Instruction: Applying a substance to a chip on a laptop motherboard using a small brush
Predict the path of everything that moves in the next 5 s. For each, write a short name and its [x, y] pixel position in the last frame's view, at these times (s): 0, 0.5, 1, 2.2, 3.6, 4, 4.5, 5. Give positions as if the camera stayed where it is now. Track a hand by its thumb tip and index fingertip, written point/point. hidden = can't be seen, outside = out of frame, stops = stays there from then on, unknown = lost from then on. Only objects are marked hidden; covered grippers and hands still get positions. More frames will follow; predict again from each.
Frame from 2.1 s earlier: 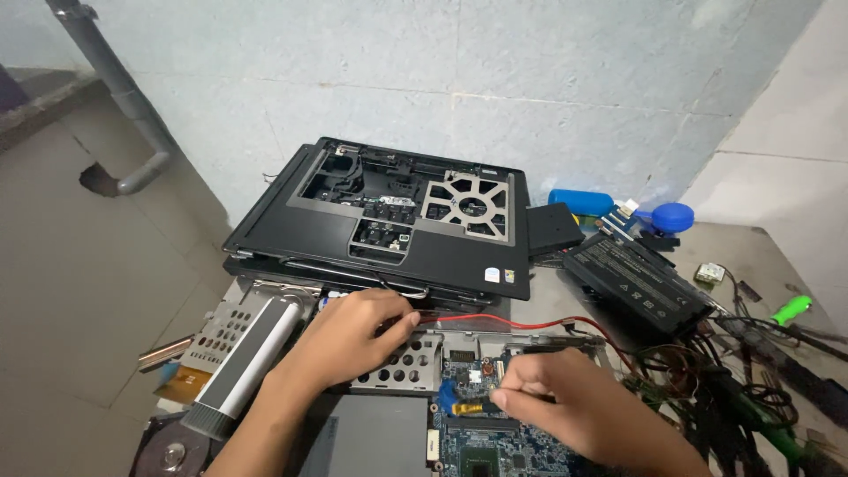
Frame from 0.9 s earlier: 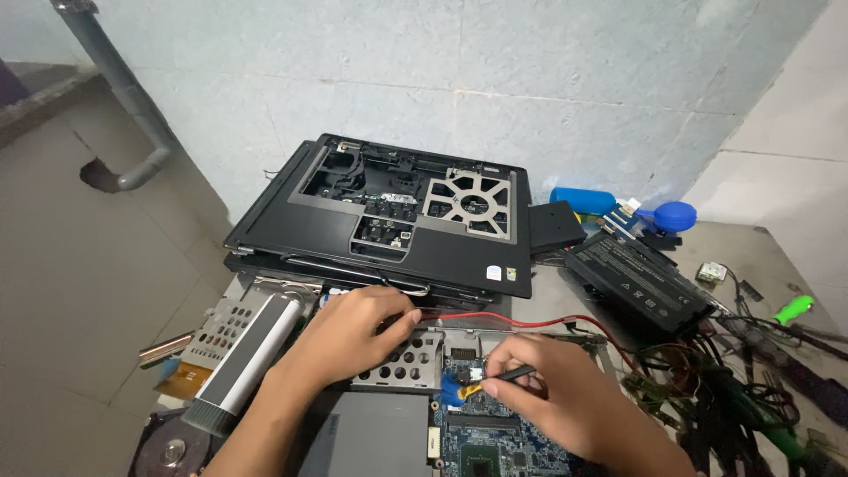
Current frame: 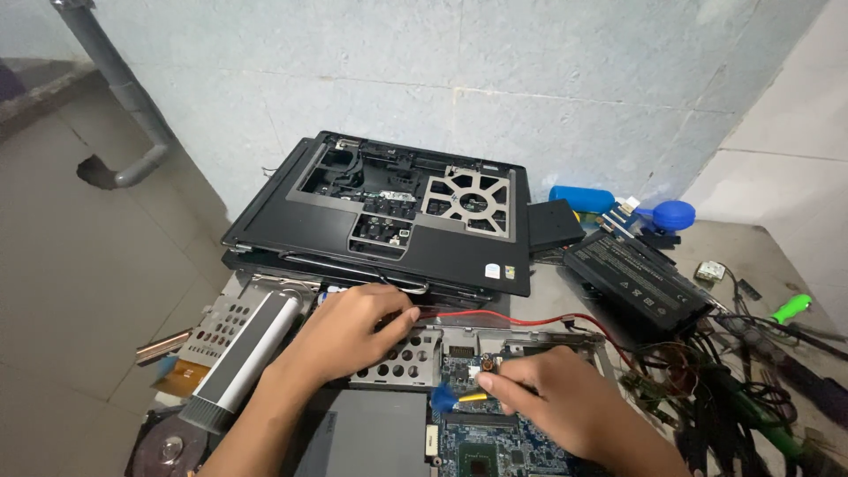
small brush with blue bristles and black handle: [482, 395] [486, 390] [485, 365] [480, 386] [503, 374] [504, 352] [496, 362] [501, 375]
right hand: [481, 379]/[516, 419] [481, 380]/[538, 394] [491, 364]/[500, 373] [482, 376]/[495, 396] [510, 365]/[519, 373] [511, 350]/[516, 356] [501, 361]/[504, 342] [502, 367]/[501, 321]

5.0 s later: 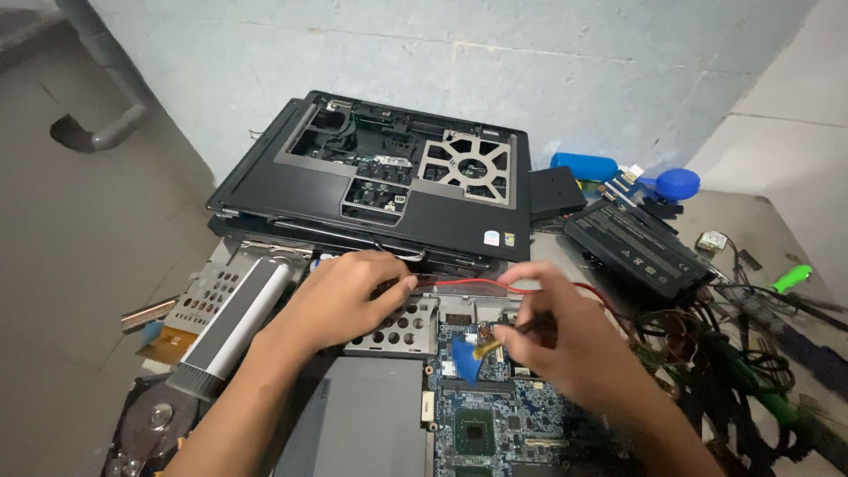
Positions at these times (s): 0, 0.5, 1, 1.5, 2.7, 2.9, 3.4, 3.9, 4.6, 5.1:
small brush with blue bristles and black handle: [501, 342] [509, 343] [513, 332] [502, 328] [503, 326] [504, 327] [508, 327] [497, 346] [494, 314] [504, 315]
right hand: [501, 334]/[501, 287] [512, 334]/[505, 297] [514, 323]/[509, 273] [506, 315]/[500, 308] [502, 307]/[517, 320] [498, 314]/[513, 326] [506, 312]/[517, 319] [477, 362]/[488, 355] [506, 306]/[503, 305] [513, 312]/[516, 311]

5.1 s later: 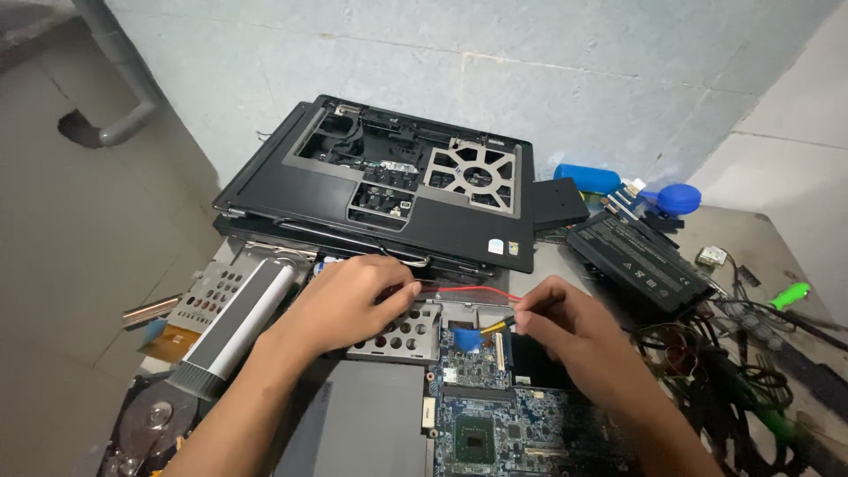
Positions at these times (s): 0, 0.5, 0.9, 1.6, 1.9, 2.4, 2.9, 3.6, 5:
small brush with blue bristles and black handle: [506, 322] [510, 331] [510, 330] [508, 329] [509, 327] [510, 327] [509, 329] [508, 330] [536, 314]
right hand: [516, 319]/[518, 318] [528, 320]/[523, 328] [523, 324]/[525, 330] [514, 321]/[519, 318] [514, 323]/[518, 322] [528, 326]/[523, 325] [529, 327]/[522, 325] [523, 324]/[522, 327] [544, 308]/[541, 300]

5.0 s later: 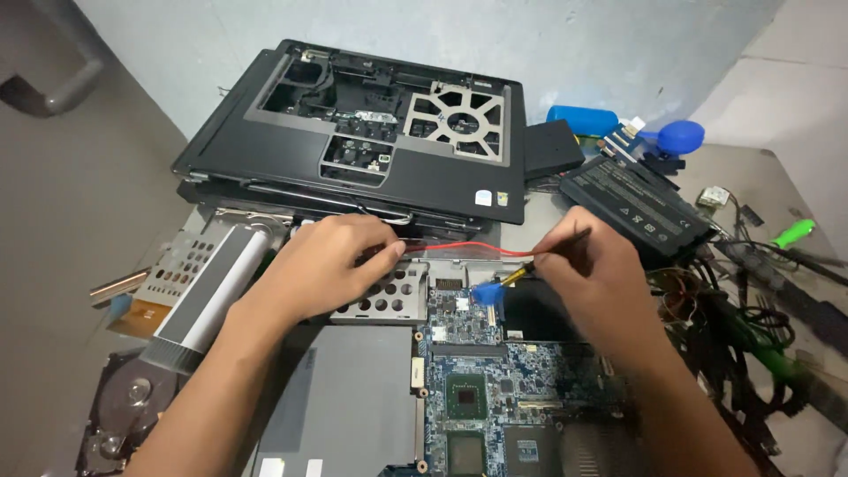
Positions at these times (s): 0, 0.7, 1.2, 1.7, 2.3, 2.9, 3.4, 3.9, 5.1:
small brush with blue bristles and black handle: [527, 268] [525, 287] [525, 272] [525, 259] [499, 298] [484, 287] [515, 304] [518, 306] [495, 316]
right hand: [535, 261]/[532, 253] [538, 279]/[534, 273] [531, 270]/[531, 256] [525, 257]/[528, 250] [510, 289]/[516, 277] [498, 285]/[497, 282] [515, 286]/[515, 284] [521, 284]/[525, 292] [513, 299]/[517, 312]

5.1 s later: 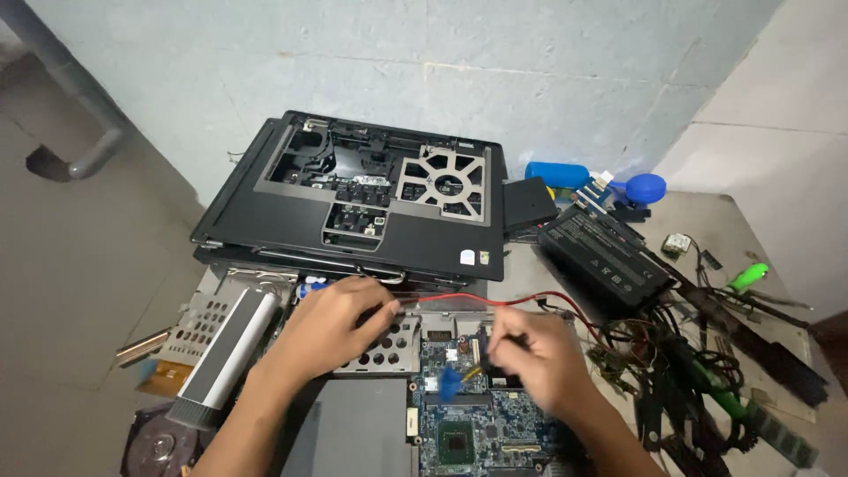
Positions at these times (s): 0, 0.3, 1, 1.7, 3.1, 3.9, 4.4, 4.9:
small brush with blue bristles and black handle: [480, 368] [469, 353] [481, 341] [494, 338] [484, 332] [454, 354] [447, 358] [432, 310]
left hand: [393, 307]/[383, 318] [393, 307]/[382, 318] [392, 310]/[383, 326] [390, 309]/[380, 328] [391, 307]/[381, 328] [394, 309]/[381, 329] [390, 308]/[381, 325] [345, 273]/[347, 288]
right hand: [495, 352]/[499, 365] [485, 342]/[491, 348] [486, 340]/[498, 331] [497, 332]/[504, 316] [483, 325]/[488, 324] [457, 350]/[452, 338] [457, 355]/[449, 348] [433, 316]/[428, 310]

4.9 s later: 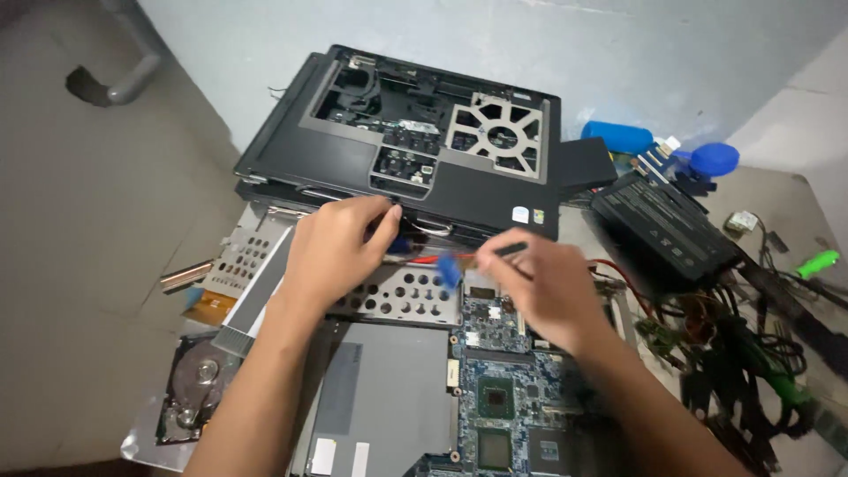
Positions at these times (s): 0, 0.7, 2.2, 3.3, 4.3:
small brush with blue bristles and black handle: [480, 261] [387, 238] [355, 433] [409, 440] [442, 431]
left hand: [392, 215]/[392, 232] [353, 185]/[357, 208] [415, 233]/[402, 251] [430, 243]/[408, 261] [428, 247]/[404, 266]
right hand: [482, 268]/[474, 261] [387, 248]/[379, 242] [355, 390]/[352, 404] [435, 412]/[423, 419] [466, 401]/[457, 397]

